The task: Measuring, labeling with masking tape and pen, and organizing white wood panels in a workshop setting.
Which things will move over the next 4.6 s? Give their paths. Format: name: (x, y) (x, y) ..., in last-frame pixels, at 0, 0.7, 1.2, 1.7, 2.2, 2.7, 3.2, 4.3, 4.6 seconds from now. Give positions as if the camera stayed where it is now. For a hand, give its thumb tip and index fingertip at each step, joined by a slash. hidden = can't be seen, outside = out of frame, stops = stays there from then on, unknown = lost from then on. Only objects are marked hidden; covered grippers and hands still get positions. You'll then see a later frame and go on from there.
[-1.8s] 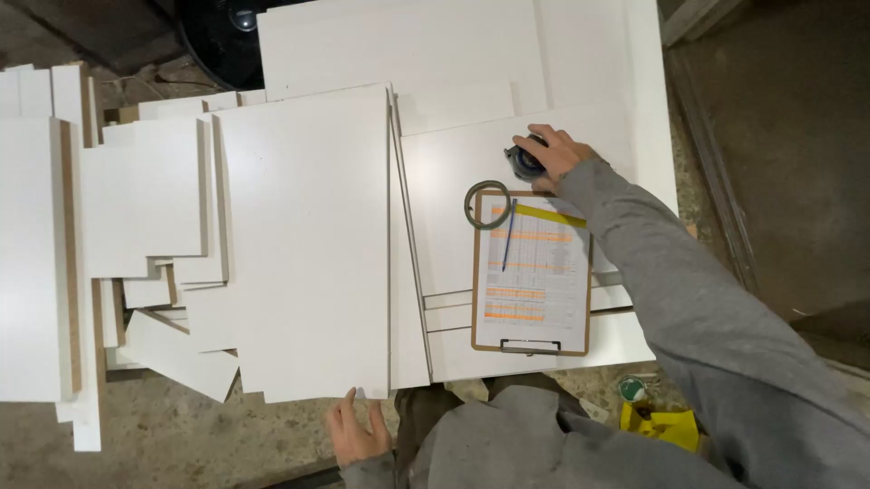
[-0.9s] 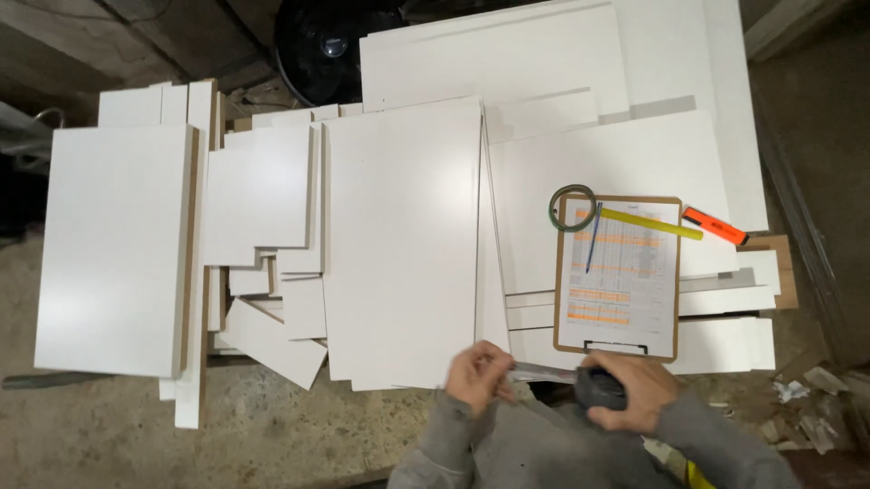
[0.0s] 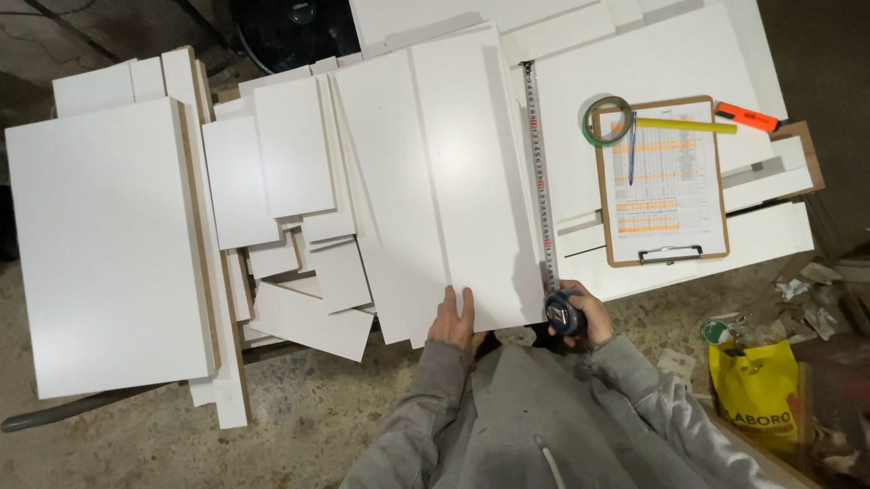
blue and grey tape measure: (563, 315) (598, 325) (569, 360) (606, 339) (540, 242) (546, 247) (628, 357) stops
long narrow white panel: (478, 183) (483, 192) (487, 199) (473, 194) (472, 203) (472, 205) (478, 195) stops
left hand: (483, 332)/(467, 286) (483, 285)/(470, 270) (460, 96)/(436, 41) (425, 119)/(385, 88) (488, 211)/(450, 136) (489, 216)/(451, 138) (492, 213)/(472, 127) (477, 211)/(466, 126) (478, 210)/(466, 125)
right hand: (573, 299)/(555, 284) (610, 306)/(592, 292) (589, 339)/(578, 330) (624, 328)/(614, 314) (530, 233)/(536, 222) (537, 241)/(546, 230) (631, 363)/(631, 333) (627, 364)/(640, 330) (621, 366)/(637, 331)

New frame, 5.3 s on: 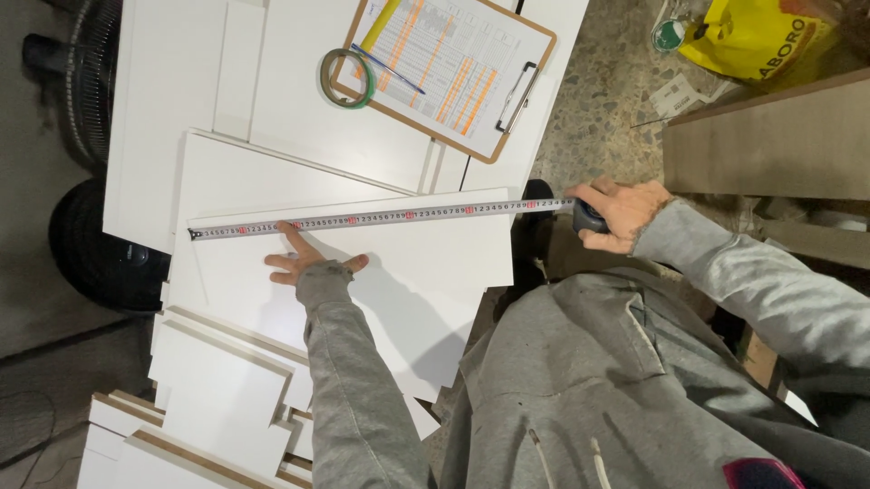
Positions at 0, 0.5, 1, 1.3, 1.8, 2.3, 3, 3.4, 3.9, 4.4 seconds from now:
blue and grey tape measure: (589, 216) (569, 222) (473, 254) (467, 246) (428, 258) stops
flat yellow strip: (382, 20) (382, 20) (382, 20) (382, 20) (382, 20) outside (384, 2) (387, 9) stops
green masking tape roll: (348, 79) (348, 79) (348, 79) (348, 79) (348, 79) (350, 86) (333, 127) stops
blue ballpoint pen: (389, 69) (389, 69) (389, 69) (389, 69) (389, 69) (376, 68) (366, 121) stops
left hand: (367, 259)/(280, 226) (377, 268)/(294, 257) (437, 260)/(394, 266) (430, 250)/(427, 253) (377, 274)/(358, 285) (380, 69)/(375, 82) (396, 54)/(364, 45) (396, 67)/(365, 60) (403, 67)/(373, 60) (403, 69)/(374, 63)
right hand: (583, 238)/(570, 194) (559, 250)/(546, 200) (457, 275)/(425, 201) (462, 263)/(410, 207) (445, 27)/(429, 5) (423, 13)/outside (427, 28)/(398, 11) (429, 21)/outside (428, 24)/outside (431, 19)/outside

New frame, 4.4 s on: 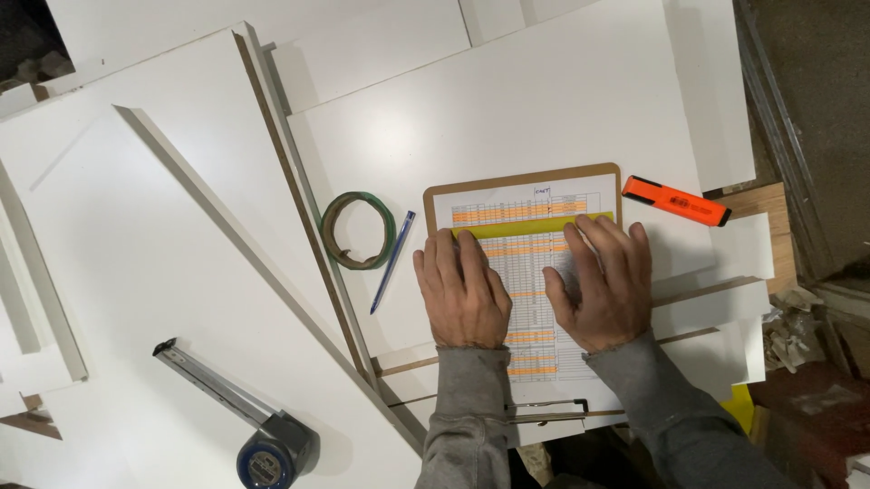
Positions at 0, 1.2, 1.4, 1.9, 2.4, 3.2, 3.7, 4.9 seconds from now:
flat yellow strip: (530, 225) (526, 232) (526, 233) (525, 235) (525, 238) (525, 241) stops
left hand: (479, 267)/(464, 234) (475, 265)/(457, 241) (473, 265)/(457, 240) (475, 267)/(457, 243) (472, 264)/(458, 245) (472, 265)/(458, 248) (472, 264)/(459, 251) (471, 263)/(458, 256)
right hand: (552, 272)/(569, 231) (554, 268)/(565, 236) (555, 269)/(565, 237) (554, 269)/(564, 239) (555, 270)/(564, 243) (553, 270)/(562, 246) stops

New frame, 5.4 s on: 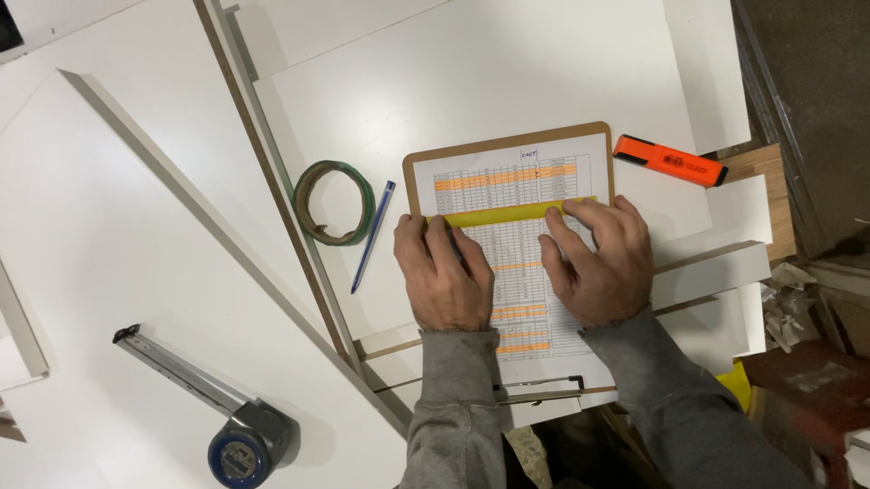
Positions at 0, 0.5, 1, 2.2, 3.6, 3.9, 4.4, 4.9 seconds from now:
blue and grey tape measure: (249, 448) (249, 448) (249, 448) (357, 487) (518, 412) (512, 406) (520, 407) (522, 410)
left hand: (454, 232)/(440, 220) (453, 232)/(439, 220) (453, 231)/(437, 219) outside outside stops
right hand: (546, 238)/(551, 216) (548, 240)/(552, 214) (548, 241)/(557, 210) outside/(333, 459) (507, 459)/(468, 395) (516, 452)/(465, 399) (525, 449)/(470, 404) (530, 452)/(473, 408)

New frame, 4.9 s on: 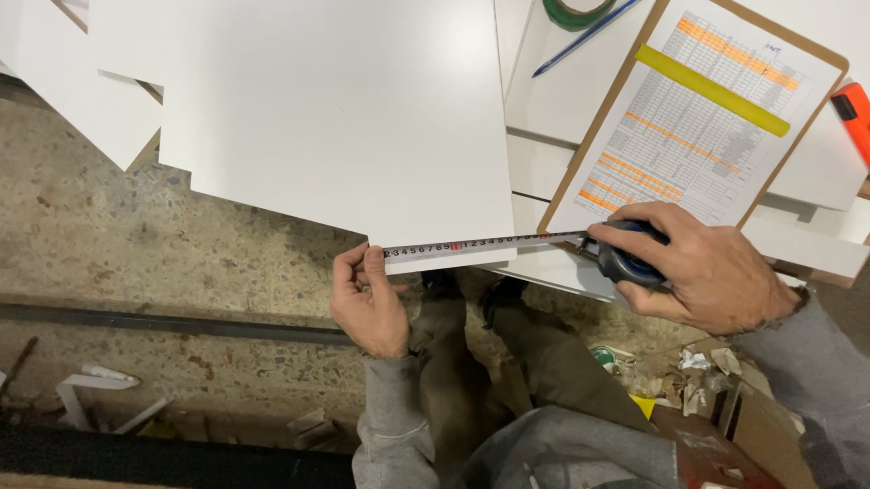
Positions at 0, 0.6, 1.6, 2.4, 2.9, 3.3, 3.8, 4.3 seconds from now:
blue and grey tape measure: (631, 254) (631, 255) (637, 266) outside outside stops
long narrow white panel: (430, 84) (430, 84) (430, 84) outside outside (412, 19) (419, 40) (423, 51)
left hand: (373, 249)/(373, 246) (368, 256)/(385, 248) (371, 257)/(371, 250) (558, 243)/(496, 145) (511, 268)/(485, 158) (501, 263)/(472, 159) (502, 251)/(472, 153) (505, 261)/(473, 153)
right hand: (621, 289)/(594, 227) (621, 290)/(596, 228) (637, 294)/(614, 229) outside outside (523, 161)/(512, 142) (536, 185)/(512, 166) (528, 171)/(507, 156)

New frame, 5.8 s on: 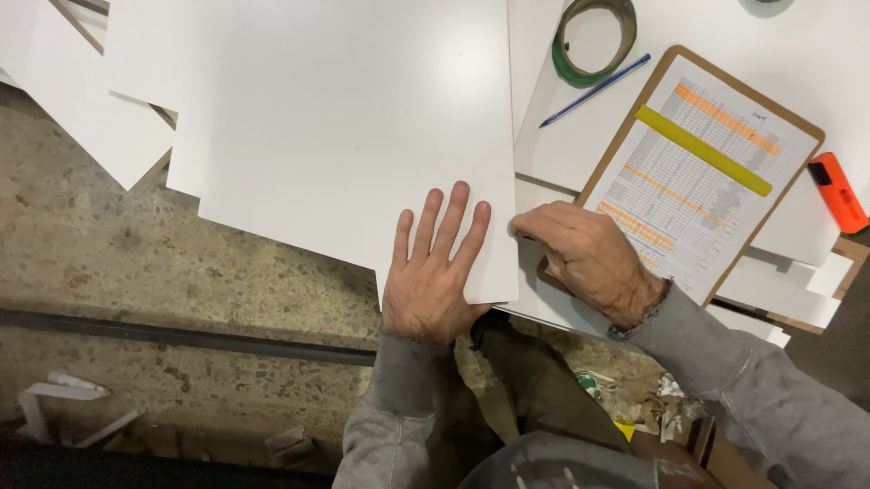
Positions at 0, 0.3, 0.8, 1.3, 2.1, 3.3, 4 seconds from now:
long narrow white panel: (439, 98) (439, 98) (439, 98) (439, 98) (439, 98) outside outside
left hand: (513, 305)/(485, 205) (514, 299)/(485, 205) (520, 292)/(485, 204) (513, 292)/(488, 202) (513, 288)/(487, 206) (503, 173)/(461, 88) (482, 112)/(455, 70)
right hand: (547, 237)/(519, 218) (550, 238)/(520, 218) (510, 242)/(517, 238) (527, 232)/(522, 227) (545, 228)/(552, 194) (623, 274)/(626, 268) (587, 71)/(595, 109)

